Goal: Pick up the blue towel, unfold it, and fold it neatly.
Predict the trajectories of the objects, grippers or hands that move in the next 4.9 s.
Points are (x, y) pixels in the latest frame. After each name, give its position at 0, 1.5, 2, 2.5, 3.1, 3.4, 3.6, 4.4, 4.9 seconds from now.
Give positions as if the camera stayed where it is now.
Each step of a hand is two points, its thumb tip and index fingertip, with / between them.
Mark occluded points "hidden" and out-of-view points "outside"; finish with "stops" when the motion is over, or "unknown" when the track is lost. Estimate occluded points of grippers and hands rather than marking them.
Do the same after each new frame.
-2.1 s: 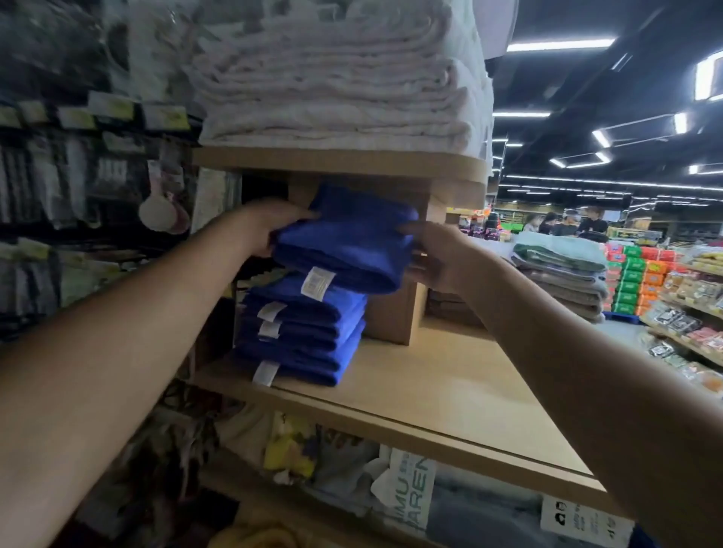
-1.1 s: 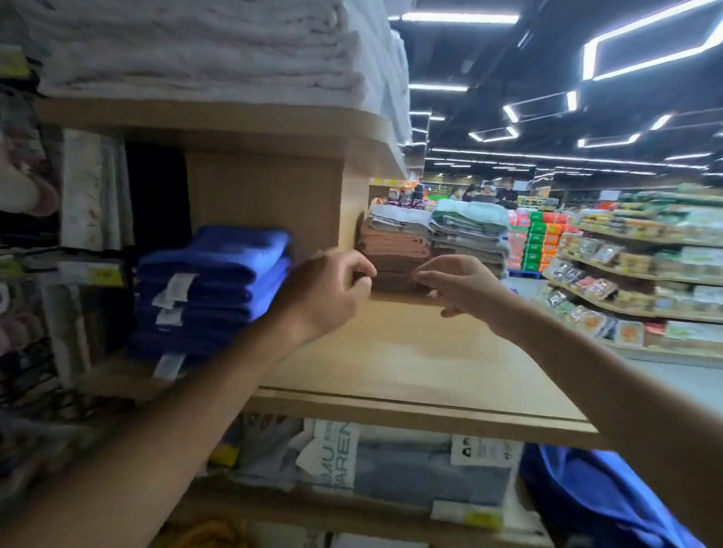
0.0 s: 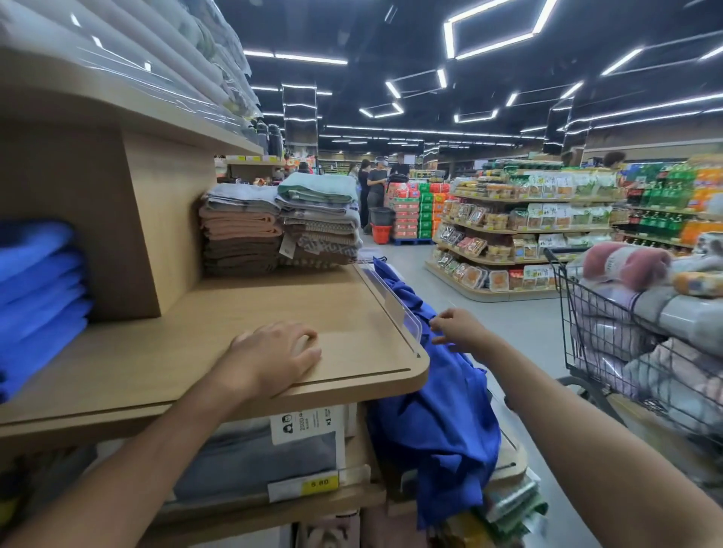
blue towel: (435, 390) (411, 371) (247, 355) (269, 367) (253, 388) (261, 370) (254, 379) (244, 384) (277, 382)
left hand: (321, 344)/(318, 329) (392, 264)/(387, 263) (185, 244)/(192, 276) (164, 293)/(178, 309) (147, 302)/(176, 309) (159, 311)/(189, 330) (164, 337)/(166, 346) (210, 293)/(206, 311) (286, 285)/(290, 281)
right hand: (435, 327)/(437, 328) (350, 203)/(358, 205) (367, 295)/(369, 262) (379, 248)/(386, 253) (235, 281)/(234, 277) (124, 380)/(179, 381) (170, 389)/(208, 377) (245, 335)/(240, 348) (234, 318)/(227, 334)

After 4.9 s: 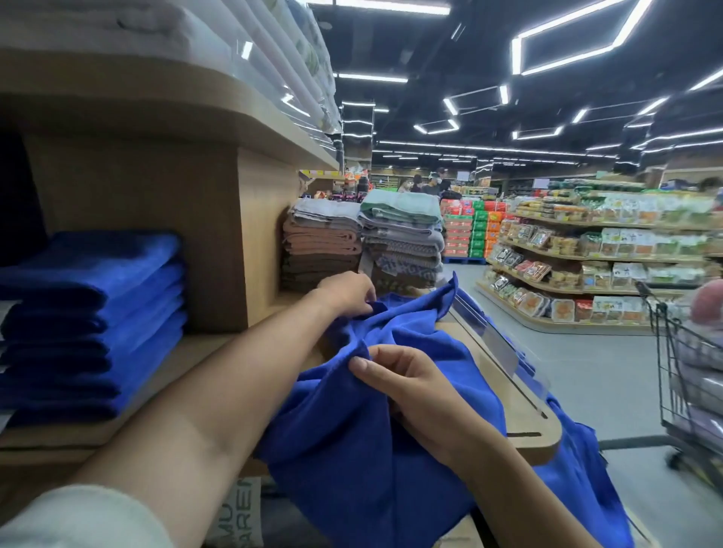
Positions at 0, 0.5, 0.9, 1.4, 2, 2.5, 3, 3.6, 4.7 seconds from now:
blue towel: (373, 424) (368, 419) (370, 434) (383, 422) (356, 304) (320, 257) (297, 324) (305, 326) (374, 407)
left hand: (371, 310)/(374, 304) (365, 275)/(368, 278) (344, 333)/(361, 330) (349, 286)/(359, 289) (356, 1)/(358, 28) outside outside outside (269, 313)/(267, 294)
right hand: (351, 355)/(339, 371) (360, 346)/(338, 354) (358, 342)/(358, 343) (352, 309)/(366, 312) (405, 230)/(410, 234) (493, 247)/(504, 278) (566, 172)/(539, 214) (640, 66)/(578, 88) (404, 340)/(416, 296)

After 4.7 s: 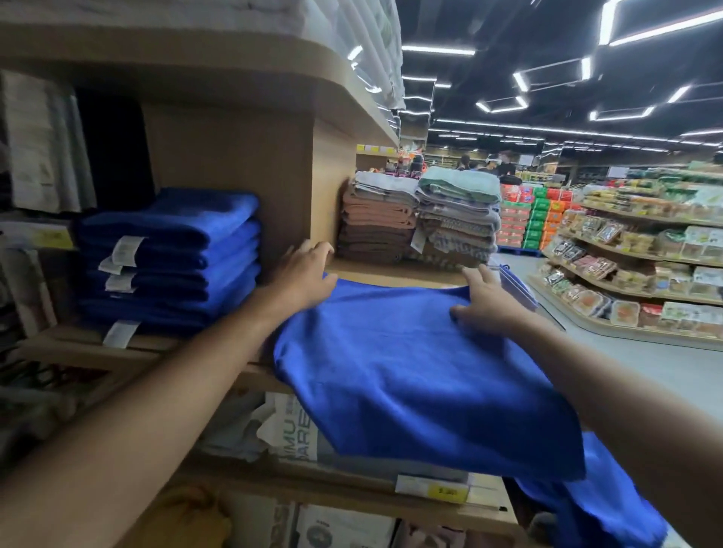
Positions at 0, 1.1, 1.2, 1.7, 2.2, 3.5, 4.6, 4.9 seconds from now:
blue towel: (418, 367) (427, 367) (425, 365) (408, 376) (409, 365) (408, 323) (417, 363) (398, 362)
left hand: (331, 272)/(330, 255) (319, 374)/(327, 377) (317, 381)/(324, 383) (254, 413)/(253, 429) (260, 367)/(257, 346) (325, 201)/(325, 205) (358, 329)/(358, 326) (360, 342)/(326, 309)
right hand: (452, 311)/(468, 271) (370, 363)/(371, 336) (371, 364)/(372, 335) (369, 365)/(371, 337) (367, 363)/(372, 337) (500, 236)/(495, 242) (364, 334)/(376, 335) (428, 345)/(449, 319)

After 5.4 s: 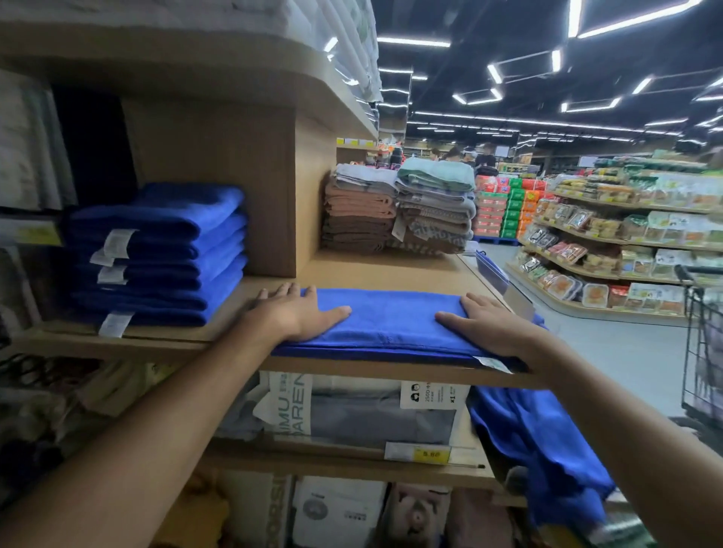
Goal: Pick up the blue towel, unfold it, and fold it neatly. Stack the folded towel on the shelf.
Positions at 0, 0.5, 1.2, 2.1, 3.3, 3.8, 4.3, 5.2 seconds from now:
blue towel: (390, 323) (404, 319) (399, 304) (327, 314) (350, 296) (351, 262) (346, 258) (346, 258)
blue towel: hidden hidden hidden hidden hidden hidden (544, 425) (577, 398)
left hand: (348, 308)/(310, 285) (401, 318)/(377, 290) (403, 316)/(377, 290) (274, 262)/(289, 265) (379, 295)/(365, 278) (378, 263)/(362, 252) (411, 288)/(404, 276) (441, 334)/(428, 308)
right hand: (438, 314)/(462, 300) (447, 306)/(477, 298) (460, 247)/(458, 261) (292, 265)/(304, 278) (405, 311)/(413, 301) (403, 308)/(410, 293) (439, 281)/(435, 273) (567, 312)/(564, 327)

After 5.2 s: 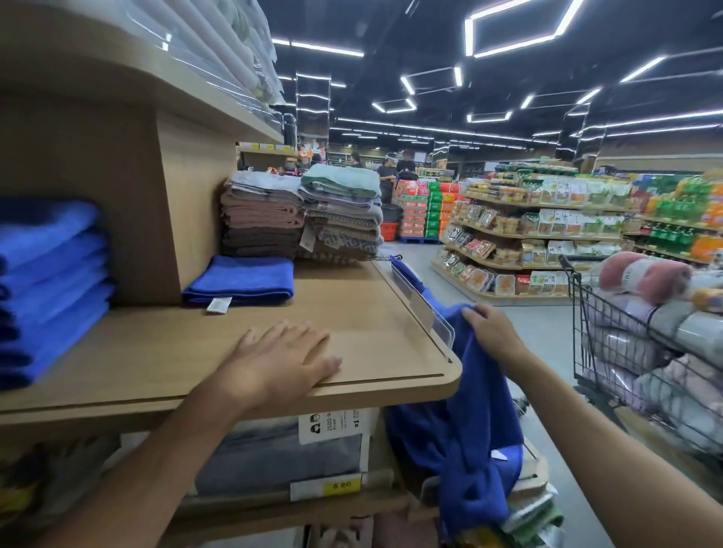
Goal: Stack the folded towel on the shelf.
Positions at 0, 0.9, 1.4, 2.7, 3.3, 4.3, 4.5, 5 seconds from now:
blue towel: (469, 407) (271, 314) (227, 296) (226, 343) (275, 361) (327, 327) (321, 312) (303, 359)
right hand: (466, 313)/(465, 328) (395, 334)/(382, 293) (351, 188)/(327, 153) (407, 283)/(383, 267) (243, 373)/(272, 392) (334, 355)/(348, 368) (325, 343)/(342, 366) (340, 326)/(339, 329)

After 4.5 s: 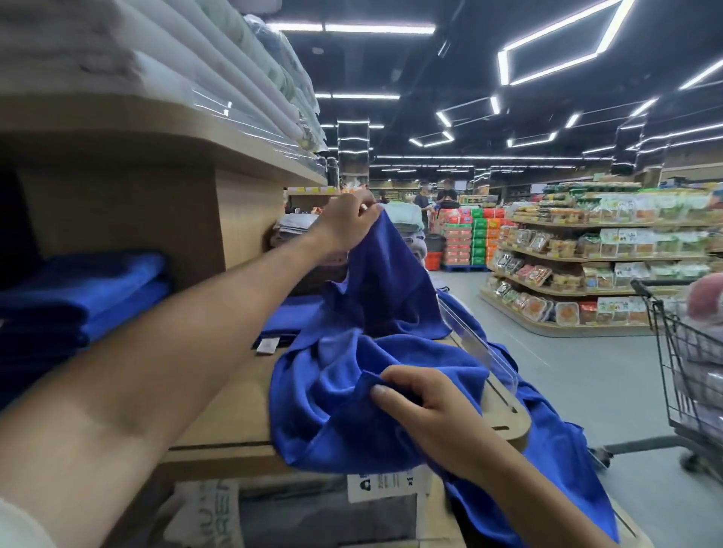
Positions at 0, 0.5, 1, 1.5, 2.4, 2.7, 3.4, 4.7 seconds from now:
blue towel: (367, 362) (360, 394) (351, 399) (361, 392) (295, 347) (284, 349) (277, 378) (278, 381)
left hand: (376, 206)/(373, 218) (366, 326)/(372, 347) (374, 356)/(380, 362) (367, 351)/(370, 357) (180, 115)/(181, 123) (124, 159)/(133, 164) (105, 256)/(114, 258) (63, 239)/(76, 241)
right hand: (372, 390)/(391, 416) (387, 372)/(386, 375) (384, 385)/(391, 386) (383, 379)/(388, 386) (435, 360)/(440, 368) (458, 341)/(464, 360) (449, 331)/(446, 349) (462, 303)/(446, 320)

